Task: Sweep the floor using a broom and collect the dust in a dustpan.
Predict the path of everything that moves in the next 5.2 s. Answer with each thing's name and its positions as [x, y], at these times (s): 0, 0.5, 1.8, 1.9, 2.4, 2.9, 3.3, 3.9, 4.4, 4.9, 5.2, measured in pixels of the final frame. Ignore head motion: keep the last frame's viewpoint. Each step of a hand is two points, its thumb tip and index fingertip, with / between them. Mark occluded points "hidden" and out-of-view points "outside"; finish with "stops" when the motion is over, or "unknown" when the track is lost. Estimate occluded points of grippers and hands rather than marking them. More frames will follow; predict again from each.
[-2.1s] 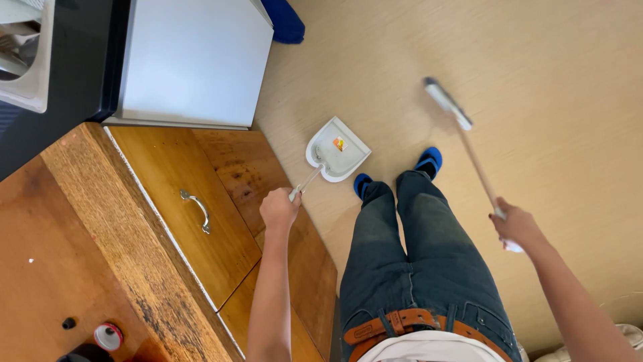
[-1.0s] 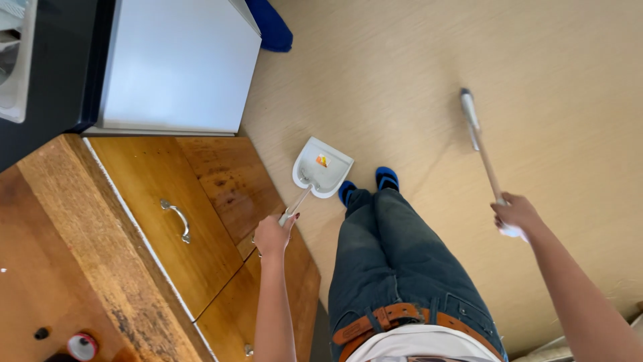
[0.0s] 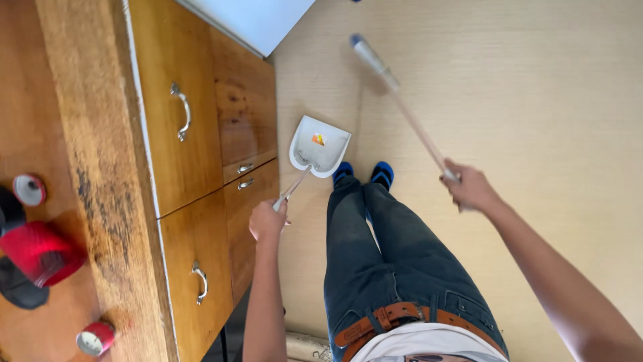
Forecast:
broom with pale handle and blue bristles: [412, 121] [325, 116] [335, 182] [362, 171] [377, 174] [410, 201] [519, 233] [330, 251] [454, 255] [396, 243] [419, 252]
white long-handled dustpan: [316, 154] [290, 167] [277, 168] [281, 166] [302, 162] [319, 179] [319, 212] [303, 235] [320, 229] [357, 211] [364, 217]
left hand: [285, 201]/[280, 203] [274, 215]/[270, 218] [257, 205]/[253, 207] [256, 205]/[251, 205] [266, 198]/[262, 196] [267, 217]/[261, 209] [270, 270]/[264, 261] [278, 268]/[273, 267] [285, 258]/[279, 250] [318, 226]/[311, 220] [327, 216]/[319, 209]
right hand: [442, 178]/[446, 159] [352, 155]/[349, 143] [373, 231]/[376, 215] [396, 228]/[401, 213] [365, 223]/[372, 216] [423, 274]/[433, 254] [497, 265]/[499, 266] [356, 298]/[357, 278] [460, 317]/[463, 301] [379, 284]/[382, 274] [431, 314]/[430, 298]

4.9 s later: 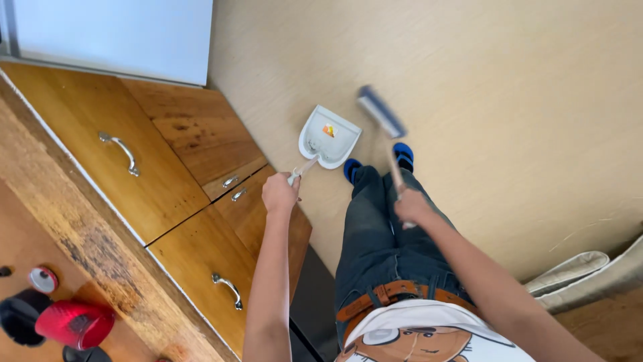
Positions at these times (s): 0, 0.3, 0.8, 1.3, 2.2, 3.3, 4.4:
broom with pale handle and blue bristles: [392, 156] [409, 145] [638, 90] [505, 7] outside outside outside
white long-handled dustpan: [325, 144] [332, 142] [389, 49] outside outside outside outside
left hand: [298, 177]/[291, 176] [296, 161]/[287, 161] [343, 82]/[334, 83] outside outside outside outside
right hand: [398, 202]/[399, 192] [455, 192]/[449, 181] [610, 130]/[606, 136] [479, 74]/[500, 54] outside [441, 33]/[445, 35] outside

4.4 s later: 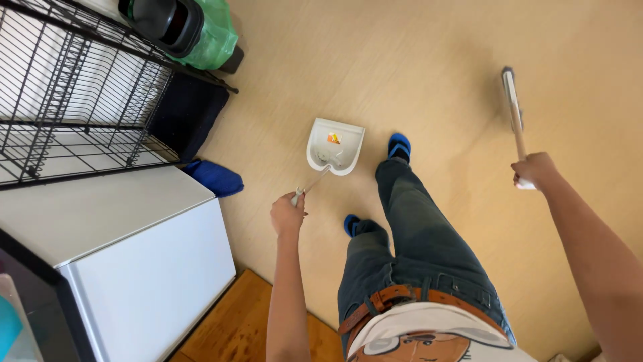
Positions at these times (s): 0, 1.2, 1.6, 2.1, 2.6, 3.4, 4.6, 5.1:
broom with pale handle and blue bristles: [518, 133] outside [366, 22] [315, 78] outside [254, 104] [194, 140] [208, 154]
white long-handled dustpan: [333, 154] [298, 96] [272, 87] [257, 90] [234, 117] [232, 151] [203, 214] [204, 211]
left hand: [303, 194]/[296, 195] [281, 142]/[275, 146] [261, 122]/[257, 131] [248, 118]/[246, 129] [223, 171]/[226, 175] [225, 202]/[227, 205] [220, 232]/[230, 237] [221, 230]/[231, 236]
right hand: [511, 165]/[515, 169] [476, 42]/[477, 28] [382, 79]/[388, 64] [369, 102]/[363, 88] [355, 41]/[360, 38] [309, 117]/[303, 110] [232, 136]/[223, 127] [239, 133]/[231, 133]

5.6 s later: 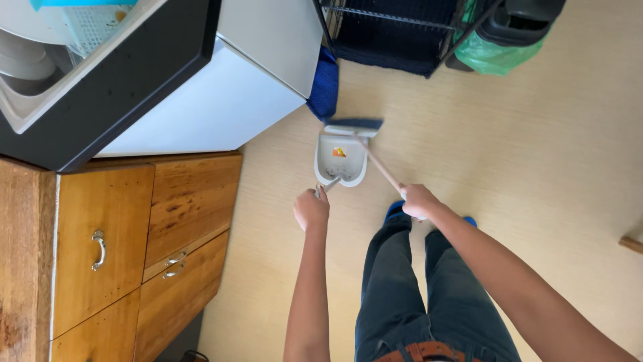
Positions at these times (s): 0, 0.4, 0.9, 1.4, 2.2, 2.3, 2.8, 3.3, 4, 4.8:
broom with pale handle and blue bristles: [377, 162] [432, 177] [475, 203] [491, 264] outside outside outside outside outside outside
white long-handled dustpan: [340, 166] [354, 173] [402, 187] [453, 205] [625, 360] outside outside outside outside outside
left hand: [321, 188]/[317, 199] [334, 208]/[325, 207] [366, 215]/[356, 212] [406, 212]/[392, 207] [609, 321]/[600, 306] [617, 332]/[604, 318] outside outside outside outside
right hand: [411, 202]/[400, 183] [497, 243]/[494, 218] [462, 254]/[471, 240] [477, 333]/[493, 318] outside outside outside outside outside outside

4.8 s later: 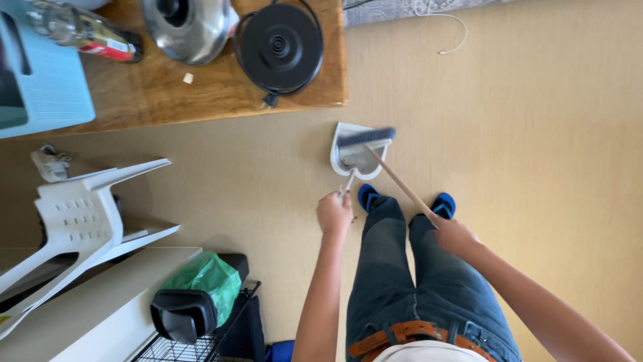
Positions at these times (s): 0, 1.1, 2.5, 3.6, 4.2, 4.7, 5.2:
broom with pale handle and blue bristles: [393, 176] [347, 198] [196, 160] [266, 195] [276, 232] [271, 274] [339, 246]
white long-handled dustpan: [358, 159] [300, 236] [205, 245] [211, 265] [212, 272] [225, 269] [224, 274]
left hand: [348, 191]/[347, 202] [292, 262]/[286, 270] [220, 285]/[223, 293] [208, 303]/[203, 303] [206, 306]/[203, 308] [209, 298]/[203, 298] [202, 312]/[199, 308]
right hand: [435, 232]/[428, 211] [409, 218]/[403, 203] [229, 181]/[229, 170] [300, 228]/[298, 222] [312, 278]/[319, 259] [284, 315]/[290, 301] [370, 295]/[375, 283]

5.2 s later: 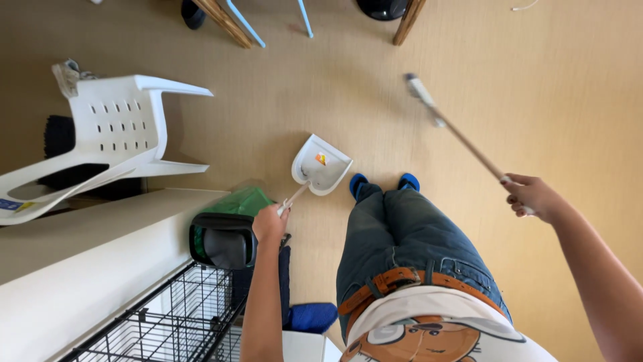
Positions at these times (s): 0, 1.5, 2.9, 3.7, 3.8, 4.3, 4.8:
broom with pale handle and blue bristles: [462, 139] [346, 181] [395, 206] [414, 197] [395, 205] [394, 236] [556, 233]
white long-handled dustpan: [318, 171] [304, 182] [330, 233] [328, 233] [329, 232] [341, 228] [423, 189]
left hand: [289, 209]/[282, 207] [277, 225]/[268, 222] [319, 278]/[310, 276] [311, 270]/[304, 272] [311, 270]/[305, 272] [316, 263]/[308, 262] [384, 216]/[373, 207]
right hand: [504, 183]/[500, 179] [368, 219]/[367, 198] [417, 257]/[413, 234] [427, 242]/[429, 220] [412, 251]/[412, 236] [452, 290]/[442, 266] [556, 294]/[549, 276]

